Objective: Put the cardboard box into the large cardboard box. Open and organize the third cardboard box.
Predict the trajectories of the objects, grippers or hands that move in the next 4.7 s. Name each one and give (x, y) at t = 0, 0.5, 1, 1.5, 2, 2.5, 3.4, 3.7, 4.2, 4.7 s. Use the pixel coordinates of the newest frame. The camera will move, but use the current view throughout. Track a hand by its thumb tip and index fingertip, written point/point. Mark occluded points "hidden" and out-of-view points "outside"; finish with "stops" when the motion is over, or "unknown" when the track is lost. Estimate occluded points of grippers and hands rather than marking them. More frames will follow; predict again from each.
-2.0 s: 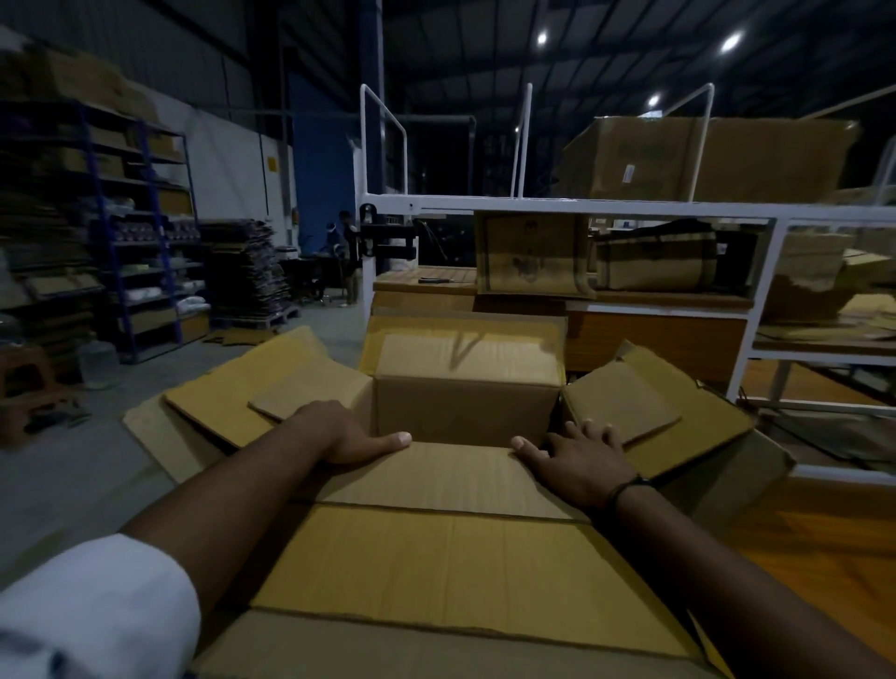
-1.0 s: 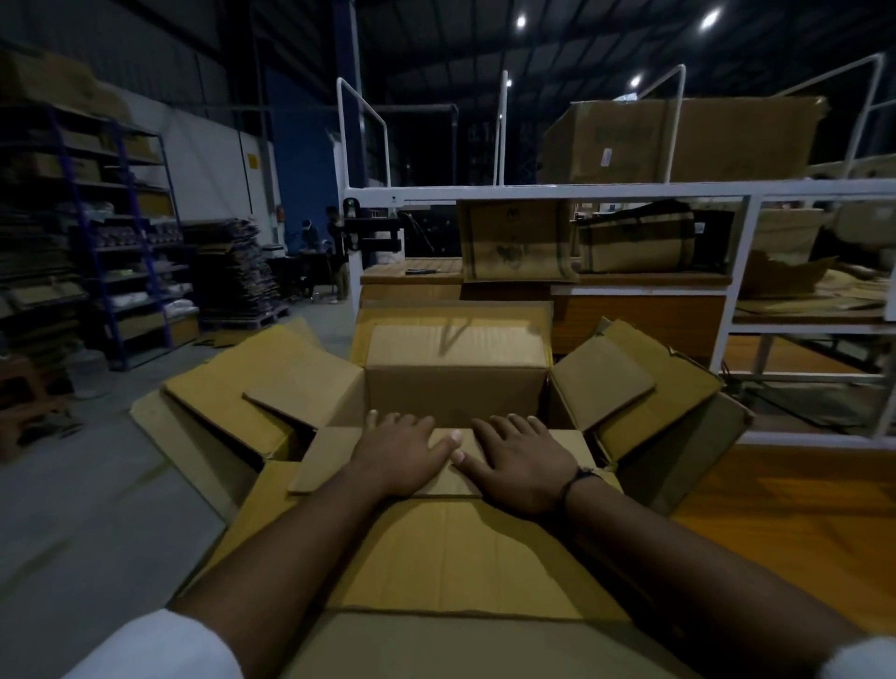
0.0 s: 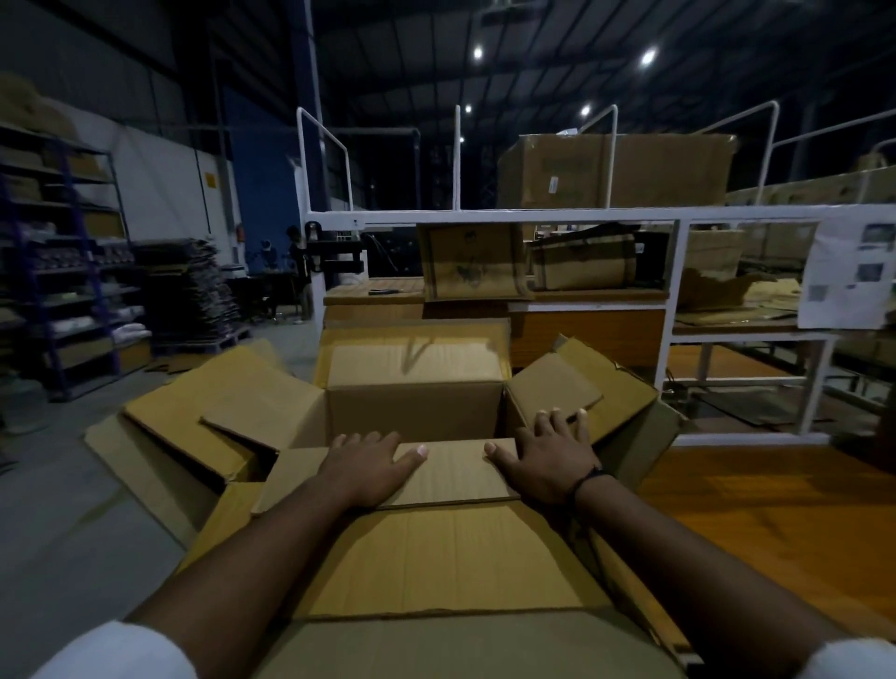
plain tan open cardboard box: (413, 420) (415, 417) (454, 392) (454, 392) hidden hidden hidden hidden hidden hidden
left hand: (422, 446)/(397, 441) (520, 392)/(507, 369) (736, 352)/(716, 324) (892, 406)/(865, 379) (881, 483)/(857, 462) outside outside/(891, 346) outside outside (831, 450)/(786, 398)
right hand: (487, 443)/(518, 441) (549, 392)/(556, 371) (758, 363)/(770, 353) outside outside outside outside outside outside outside

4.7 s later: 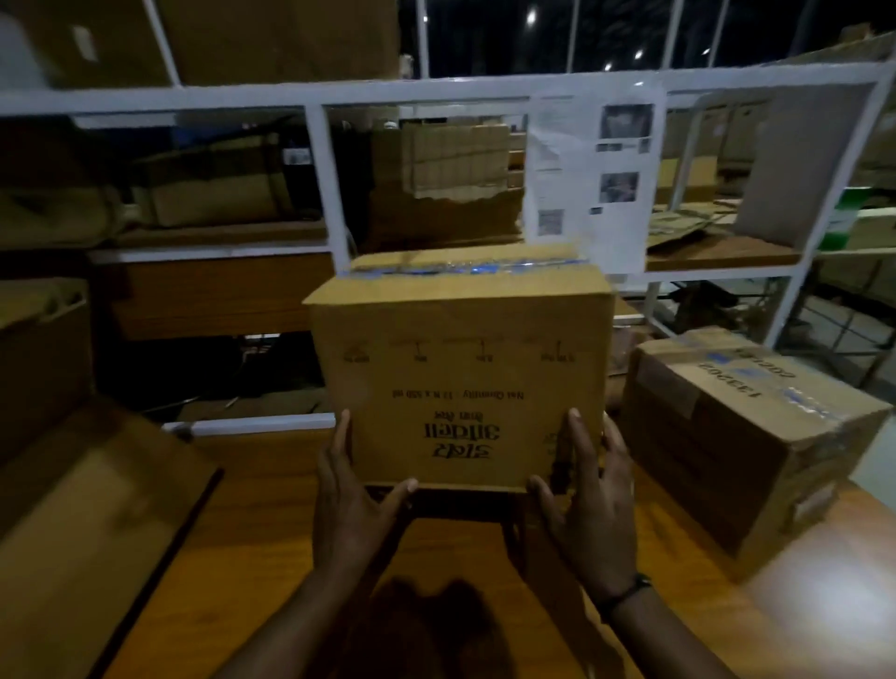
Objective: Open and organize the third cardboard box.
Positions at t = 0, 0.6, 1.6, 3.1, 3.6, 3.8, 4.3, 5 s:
Dabur Amla printed cardboard box: (465, 371) (371, 438) (386, 483) (466, 476) (446, 481) (431, 465) (412, 452) (406, 438)
left hand: (416, 482)/(338, 412) (330, 552)/(268, 497) (332, 476)/(328, 424) (394, 541)/(376, 506) (367, 496)/(344, 471) (338, 451)/(313, 425) (371, 441)/(298, 396) (344, 427)/(343, 407)
right hand: (532, 484)/(574, 413) (468, 558)/(510, 490) (475, 440)/(497, 394) (566, 476)/(601, 447) (538, 471)/(574, 433) (528, 445)/(566, 396) (490, 428)/(526, 393) (490, 411)/(520, 380)

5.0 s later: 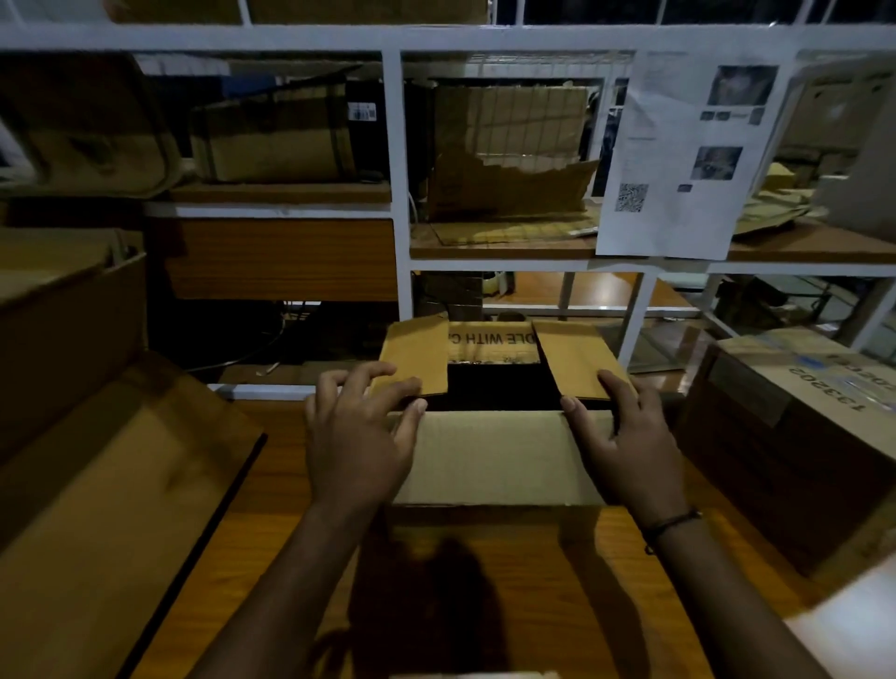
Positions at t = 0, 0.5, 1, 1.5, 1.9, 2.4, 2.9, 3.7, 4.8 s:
Dabur Amla printed cardboard box: (493, 427) (506, 420) (498, 427) (496, 435) (445, 435) (471, 434) (477, 446) (497, 460) (476, 441)
left hand: (414, 406)/(414, 386) (480, 425)/(480, 391) (465, 424)/(423, 381) (444, 429)/(418, 407) (544, 473)/(521, 423) (551, 495)/(514, 483) (450, 498)/(456, 487) (444, 424)/(444, 441) (455, 480)/(462, 428)
right hand: (572, 403)/(599, 371) (542, 401)/(564, 362) (546, 405)/(592, 375) (563, 429)/(595, 427) (582, 426)/(580, 420) (558, 484)/(542, 458) (549, 505)/(514, 457) (533, 494)/(507, 451) (516, 470)/(508, 423)

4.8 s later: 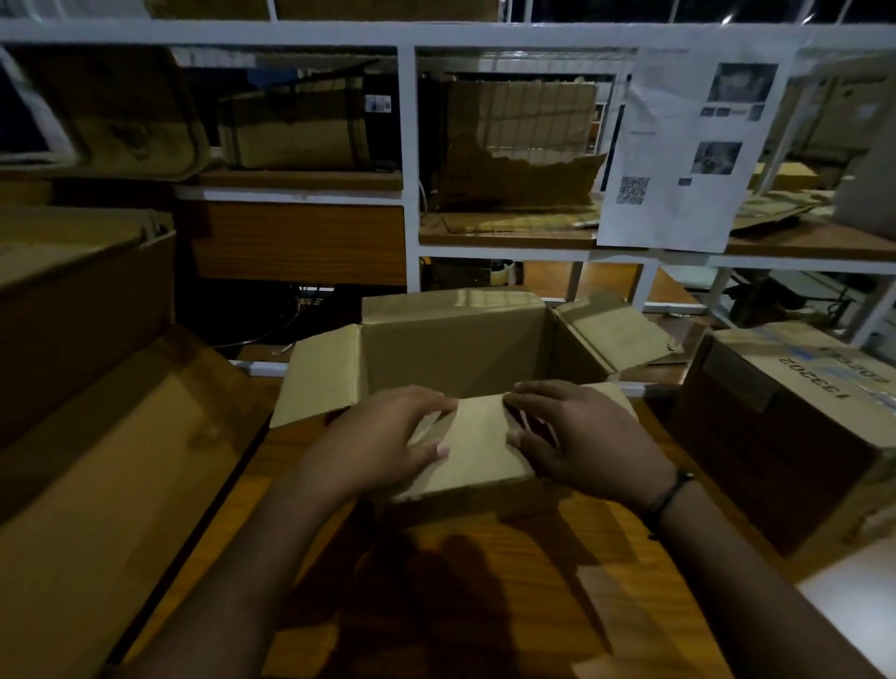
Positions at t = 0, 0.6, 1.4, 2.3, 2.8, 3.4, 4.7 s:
Dabur Amla printed cardboard box: (469, 406) (464, 403) (470, 407) (468, 403) (463, 408) (461, 410) (397, 260)
left hand: (448, 439)/(457, 395) (440, 428)/(446, 394) (414, 431)/(416, 404) (328, 399)/(336, 363) (343, 398)/(329, 357) (392, 482)/(376, 418) (324, 340)/(307, 243)
right hand: (504, 432)/(500, 392) (502, 423)/(500, 397) (547, 430)/(564, 417) (603, 434)/(603, 387) (585, 370)/(596, 357) (523, 476)/(546, 417) (443, 309)/(489, 224)

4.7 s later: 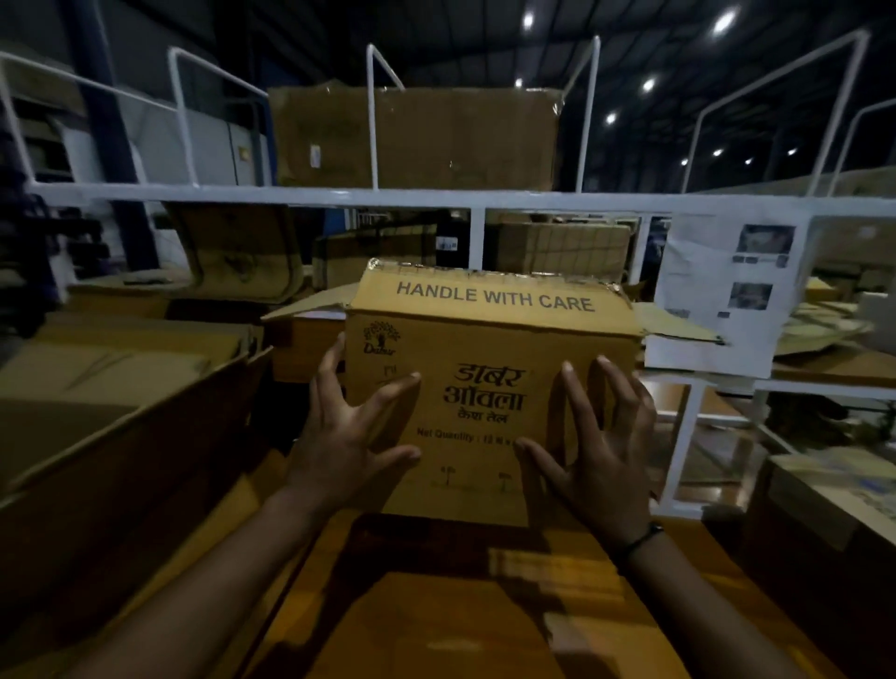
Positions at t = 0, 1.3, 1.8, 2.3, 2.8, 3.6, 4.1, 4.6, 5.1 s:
Dabur Amla printed cardboard box: (487, 392) outside outside outside outside outside outside outside outside
left hand: (415, 461)/(412, 376) outside outside outside outside outside outside outside outside
right hand: (526, 437)/(571, 366) (13, 293)/(74, 200) outside outside outside outside outside/(9, 392) outside outside

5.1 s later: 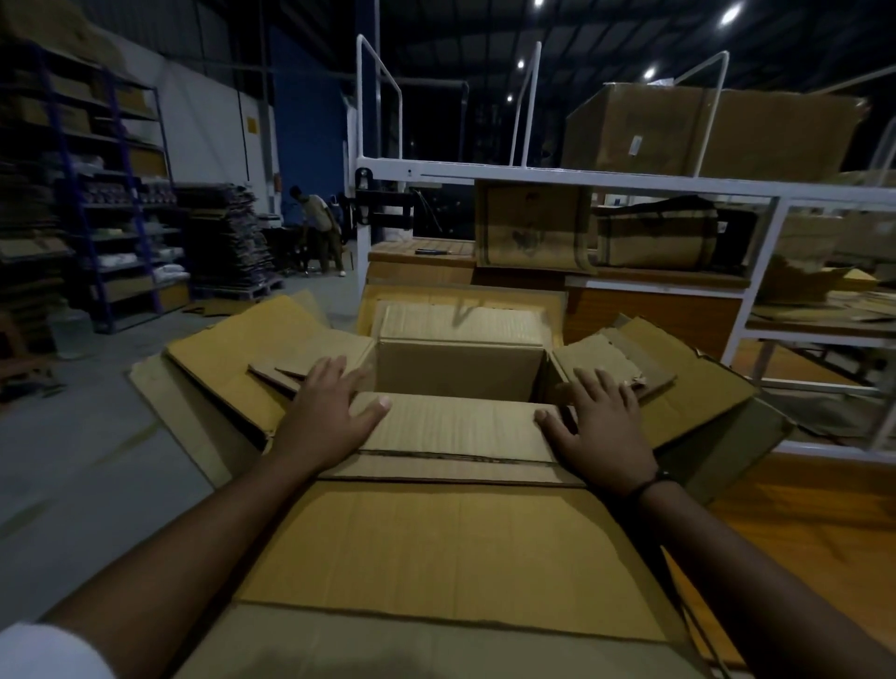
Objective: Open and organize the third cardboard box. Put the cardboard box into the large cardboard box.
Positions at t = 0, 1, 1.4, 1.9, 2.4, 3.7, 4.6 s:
left hand: (387, 398)/(371, 371) (387, 390)/(354, 343) (427, 332)/(402, 299) (466, 387)/(446, 335) (459, 386)/(441, 338) outside outside
right hand: (539, 408)/(553, 392) (510, 399)/(544, 395) (489, 352)/(509, 333) (474, 386)/(499, 343) (510, 383)/(534, 366) outside outside

